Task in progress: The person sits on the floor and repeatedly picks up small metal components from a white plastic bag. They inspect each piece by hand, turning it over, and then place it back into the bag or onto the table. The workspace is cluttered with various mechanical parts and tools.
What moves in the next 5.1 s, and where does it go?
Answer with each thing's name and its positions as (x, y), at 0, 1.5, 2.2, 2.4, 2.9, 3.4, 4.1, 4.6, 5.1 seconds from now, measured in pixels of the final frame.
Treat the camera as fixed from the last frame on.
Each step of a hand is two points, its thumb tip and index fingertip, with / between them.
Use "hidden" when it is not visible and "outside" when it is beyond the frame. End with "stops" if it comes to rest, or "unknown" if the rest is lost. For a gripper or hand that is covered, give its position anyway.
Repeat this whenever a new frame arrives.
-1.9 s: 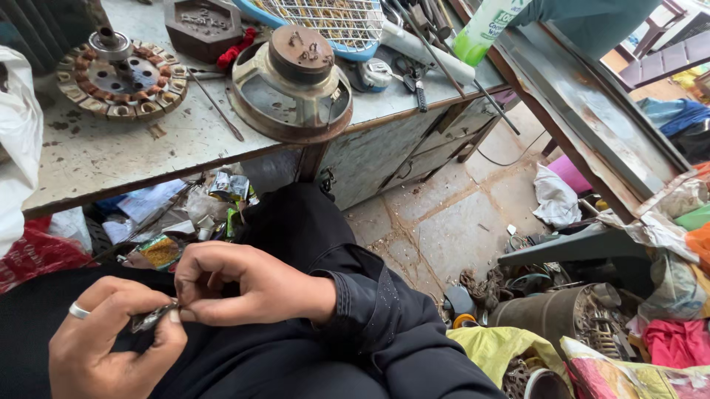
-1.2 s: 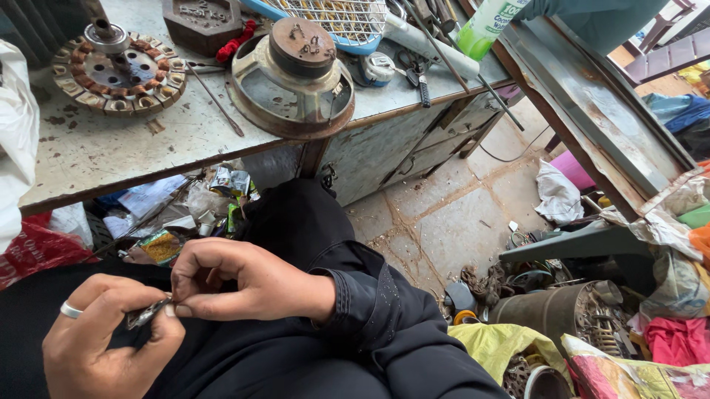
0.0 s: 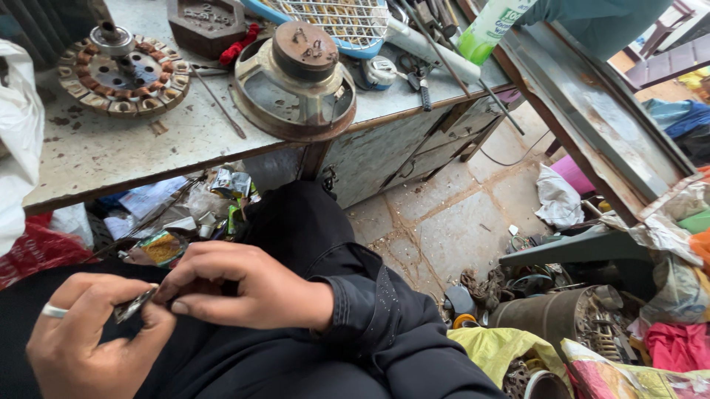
small gray metal component: (134, 305) (190, 271) (176, 276) (173, 285) (178, 285) (174, 283) (182, 276) stops
left hand: (152, 297)/(142, 293) (200, 279)/(195, 263) (180, 275)/(173, 265) (184, 278)/(175, 267) (185, 280)/(178, 269) (177, 280)/(174, 268) (188, 274)/(181, 262) (184, 274)/(178, 264) (182, 272)/(179, 260)
right hand: (183, 310)/(172, 302) (215, 262)/(210, 255) (205, 263)/(193, 258) (205, 266)/(193, 261) (198, 272)/(198, 262) (205, 268)/(198, 260) (200, 270)/(197, 259) (206, 261)/(201, 255) (206, 261)/(200, 251)

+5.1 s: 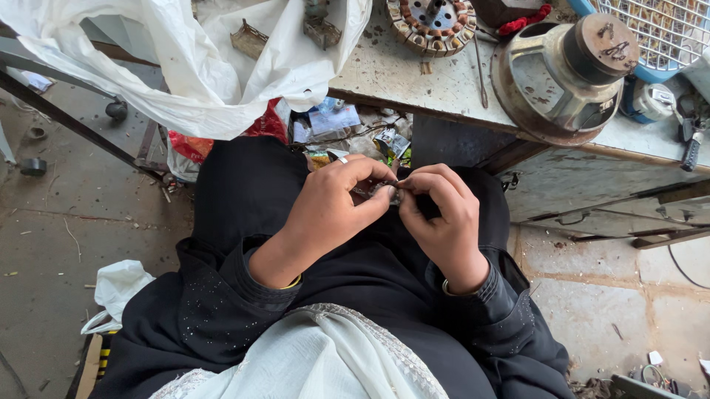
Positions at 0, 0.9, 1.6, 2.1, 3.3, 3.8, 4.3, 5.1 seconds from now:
small gray metal component: (382, 190) (395, 187) (473, 229) (482, 238) (484, 230) (478, 229) (483, 227) (478, 231)
left hand: (390, 189)/(390, 179) (381, 191)/(387, 181) (461, 227)/(467, 215) (470, 222)/(475, 216) (484, 230)/(491, 219) (483, 228)/(489, 219) (484, 225)/(490, 211) (484, 231)/(492, 222)
right hand: (404, 191)/(409, 181) (407, 204)/(419, 187) (488, 239)/(501, 234) (505, 246)/(516, 237) (493, 236)/(504, 231) (483, 232)/(491, 226) (491, 233)/(501, 230) (484, 233)/(489, 230)

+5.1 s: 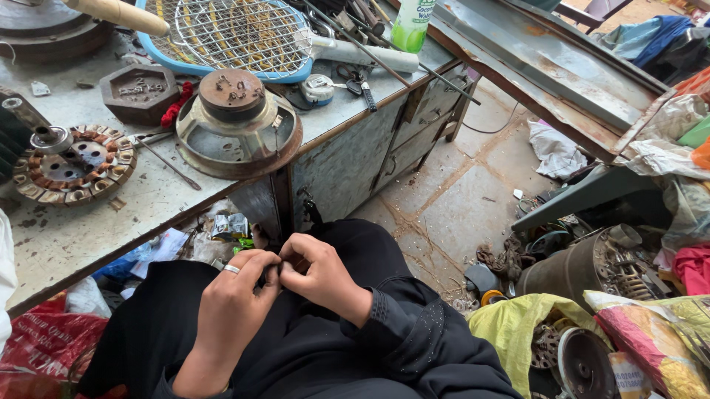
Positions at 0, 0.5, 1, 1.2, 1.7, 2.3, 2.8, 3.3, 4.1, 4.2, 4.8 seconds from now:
small gray metal component: (274, 272) (270, 269) (268, 271) (266, 271) (264, 274) (273, 273) (246, 272) (242, 266) (235, 254) (232, 246) (285, 265)
left hand: (275, 269)/(272, 259) (269, 265)/(265, 255) (270, 268)/(269, 256) (269, 268)/(267, 257) (270, 271)/(266, 259) (258, 269)/(261, 257) (233, 256)/(245, 247) (233, 252)/(247, 242) (219, 245)/(227, 230) (220, 244)/(223, 222) (277, 272)/(274, 261)
right hand: (283, 266)/(286, 260) (283, 263)/(278, 258) (281, 263)/(281, 261) (281, 265)/(281, 262) (280, 270)/(284, 263) (289, 260)/(288, 256) (312, 233)/(311, 234) (309, 233)/(310, 223) (280, 91)/(273, 76) (306, 94)/(308, 68) (293, 284)/(285, 266)

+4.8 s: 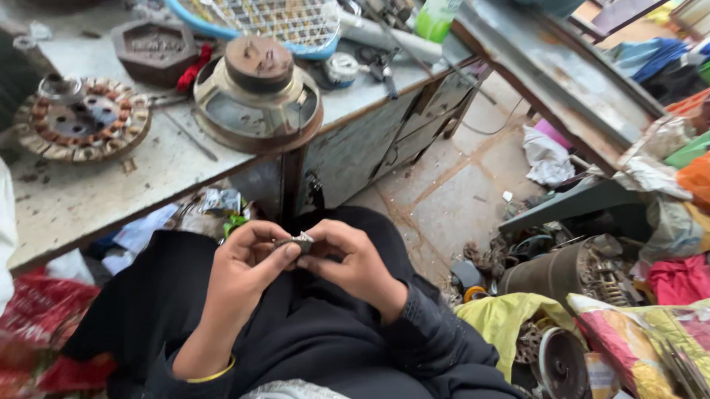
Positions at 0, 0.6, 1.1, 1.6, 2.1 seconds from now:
small gray metal component: (297, 244) (307, 247) (320, 231) (319, 236) (321, 238)
left hand: (289, 250)/(285, 239) (290, 248)/(293, 240) (283, 247)/(292, 248) (298, 251)/(306, 229) (304, 251)/(312, 229)
right hand: (304, 264)/(298, 244) (315, 259)/(312, 237) (331, 240)/(328, 227) (331, 245)/(335, 220) (337, 239)/(340, 222)

